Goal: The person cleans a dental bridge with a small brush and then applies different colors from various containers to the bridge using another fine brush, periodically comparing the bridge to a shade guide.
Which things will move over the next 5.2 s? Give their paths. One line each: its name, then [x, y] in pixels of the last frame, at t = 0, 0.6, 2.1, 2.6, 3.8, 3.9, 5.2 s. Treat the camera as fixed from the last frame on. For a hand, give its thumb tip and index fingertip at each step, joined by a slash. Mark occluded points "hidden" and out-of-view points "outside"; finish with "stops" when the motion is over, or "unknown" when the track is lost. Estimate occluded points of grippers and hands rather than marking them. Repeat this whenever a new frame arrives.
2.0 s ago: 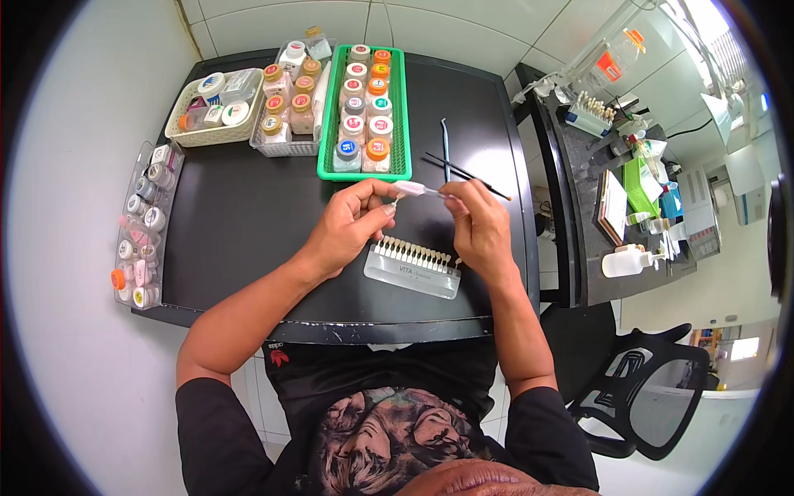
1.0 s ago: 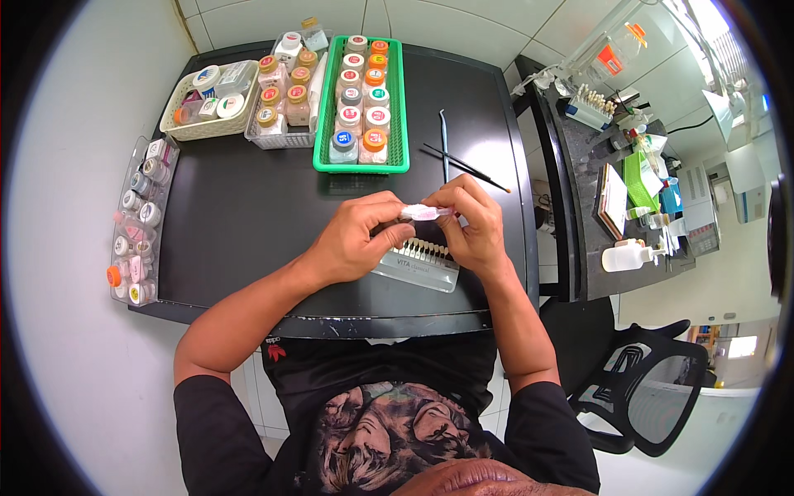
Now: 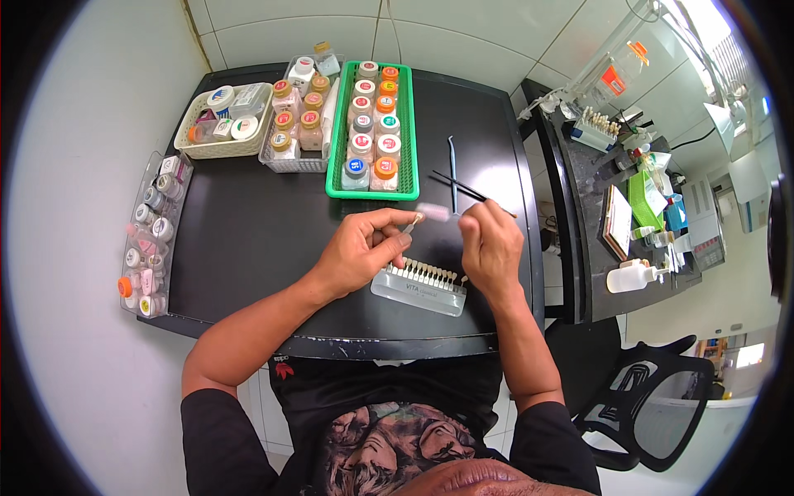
pink toothbrush: [452, 216] [453, 213] [456, 259] [440, 226] [452, 220] [453, 218] [440, 228]
single tooth shade tab: [411, 226] [409, 227] [422, 242] [407, 233] [412, 227] [414, 226] [407, 227]
left hand: [408, 239]/[421, 217] [408, 238]/[419, 218] [416, 246]/[427, 243] [405, 236]/[419, 223] [399, 232]/[392, 207] [401, 231]/[394, 205] [399, 228]/[412, 216]
right hand: [450, 214]/[466, 224] [454, 209]/[472, 223] [437, 240]/[434, 230] [447, 216]/[460, 232] [456, 210]/[474, 232] [457, 209]/[471, 231] [440, 228]/[462, 227]

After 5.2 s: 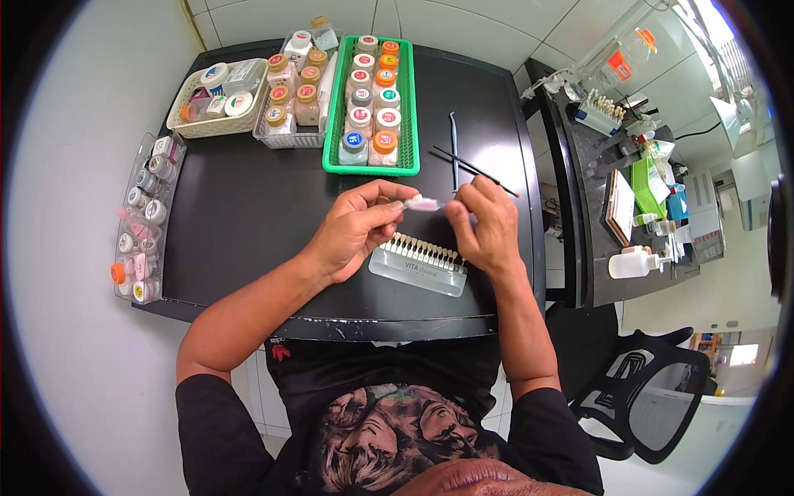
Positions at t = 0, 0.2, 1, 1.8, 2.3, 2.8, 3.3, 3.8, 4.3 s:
pink toothbrush: [440, 205] [477, 229] [490, 241] [465, 235] [459, 232] [458, 233] [469, 220] [459, 220] [460, 228]
single tooth shade tab: [407, 203] [420, 210] [444, 242] [461, 251] stops
flat VITA classical shade guide: [418, 265] [418, 265] [418, 265] [436, 268] stops
left hand: [398, 203]/[412, 192] [408, 211]/[412, 199] [434, 266]/[433, 236] [415, 288]/[429, 277] stops
right hand: [441, 205]/[463, 204] [437, 215]/[452, 193] [475, 237]/[470, 224] [482, 233]/[473, 229] [468, 239]/[467, 229] [466, 240]/[464, 230] [470, 231]/[483, 227] [461, 239]/[477, 232] [462, 242]/[473, 241]

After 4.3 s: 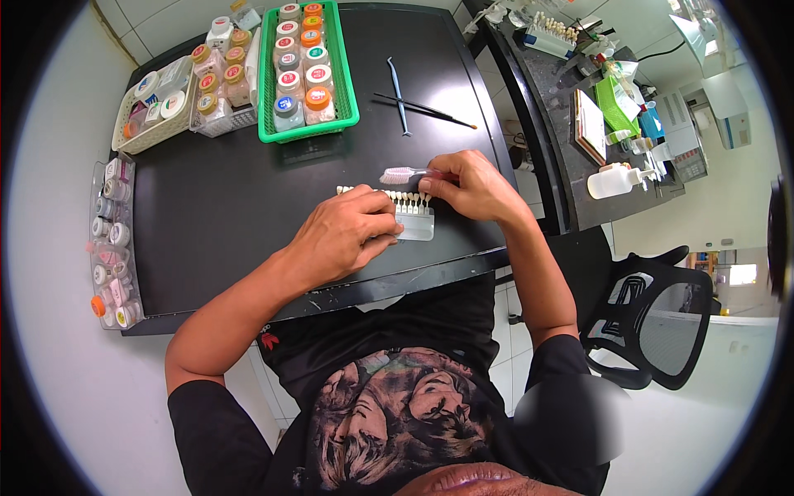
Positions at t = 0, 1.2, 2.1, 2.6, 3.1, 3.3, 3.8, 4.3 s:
pink toothbrush: [419, 172] [423, 180] [461, 197] [448, 223] [457, 213] [454, 214] [453, 220] [453, 222]
single tooth shade tab: [427, 202] [426, 204] [437, 164] stops
right hand: [424, 186]/[437, 184] [433, 200]/[439, 191] [476, 194]/[475, 189] [473, 220]/[466, 212] [478, 219]/[470, 213] stops

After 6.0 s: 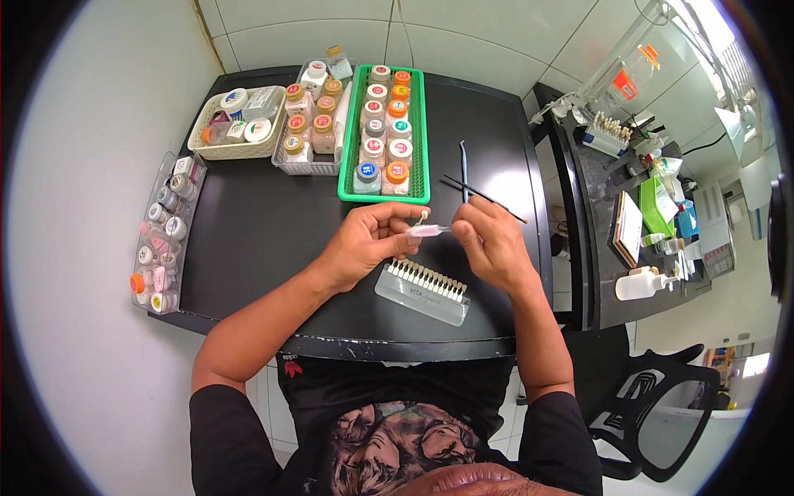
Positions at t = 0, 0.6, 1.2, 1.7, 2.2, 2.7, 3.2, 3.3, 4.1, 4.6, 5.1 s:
pink toothbrush: [443, 229] [450, 211] [455, 254] [460, 215] [445, 222] [484, 238] [465, 264] [466, 263] [458, 279] [466, 291] [470, 293]
single tooth shade tab: [421, 221] [419, 226] [427, 243] [425, 235] [413, 231] [426, 232] [432, 243] [429, 238] [434, 240] [431, 248] [430, 254]
left hand: [418, 238]/[425, 215] [418, 239]/[429, 215] [421, 256]/[438, 232] [420, 246]/[436, 228] [415, 237]/[424, 224] [417, 236]/[421, 225] [421, 245]/[427, 241] [422, 247]/[427, 238] [415, 247]/[420, 237] [414, 253]/[421, 241] [413, 255]/[416, 247]
right hand: [457, 213]/[467, 218] [453, 213]/[472, 221] [453, 237]/[443, 226] [453, 224]/[463, 218] [454, 212]/[478, 224] [449, 232]/[462, 203] [438, 243]/[438, 227] [440, 241]/[443, 229] [436, 244]/[446, 229] [434, 250]/[444, 238] [434, 251]/[444, 246]

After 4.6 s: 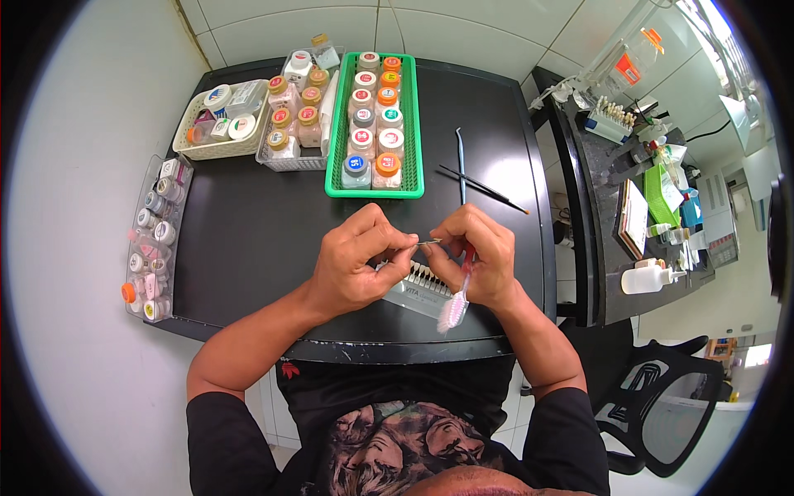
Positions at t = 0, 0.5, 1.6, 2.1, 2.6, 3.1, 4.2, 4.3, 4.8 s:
pink toothbrush: [464, 288] [469, 290] [470, 280] [479, 271] [497, 249] [508, 274] [481, 267] [485, 273] [468, 299]
single tooth shade tab: [427, 242] [425, 248] [429, 232] [429, 226] [434, 220] [477, 284] [467, 285] hidden hidden
left hand: [407, 248]/[415, 236] [406, 251]/[409, 243] [409, 245]/[416, 233] [408, 237]/[412, 225] [419, 235]/[422, 220] [419, 311]/[439, 254] [422, 308]/[431, 260] stops
right hand: [429, 245]/[440, 232] [430, 245]/[440, 240] [436, 232]/[442, 220] [442, 229]/[445, 213] [447, 219]/[450, 204] [499, 268]/[493, 261] [475, 275]/[486, 267] [474, 280]/[484, 270] [457, 318]/[474, 275]

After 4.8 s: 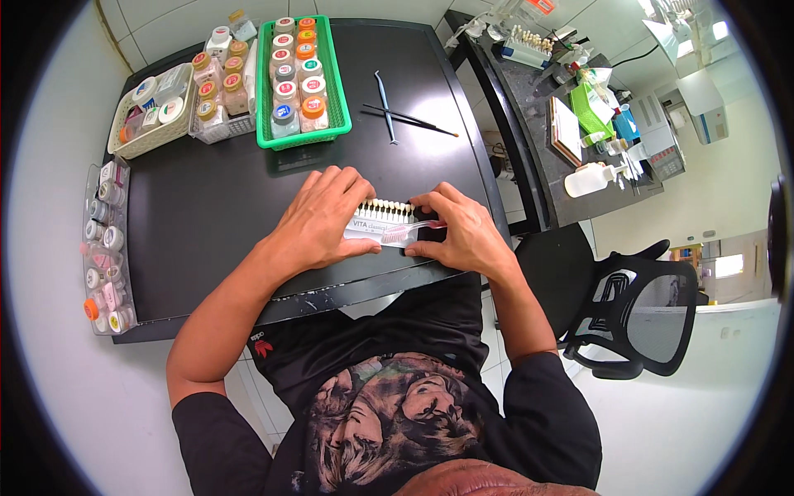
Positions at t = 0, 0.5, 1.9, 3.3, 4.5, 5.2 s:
pink toothbrush: [417, 227] [426, 239] [449, 207] [523, 123] [466, 185] [403, 157]
flat VITA classical shade guide: [376, 224] [380, 221] [400, 207] [531, 100] [537, 106] [537, 106]
gray 3D shade guide stand: [525, 48] [525, 48] [525, 48] [516, 49] [381, 201] [338, 191]
left hand: [370, 246]/[368, 198] [372, 247]/[371, 196] [372, 224]/[377, 162] [493, 50]/[485, 40] [333, 222]/[328, 192] [296, 209]/[285, 182]
right hand: [410, 248]/[417, 203] [414, 253]/[429, 196] [433, 218]/[436, 217] [507, 119]/[505, 114] [431, 189]/[431, 161] [386, 180]/[400, 170]

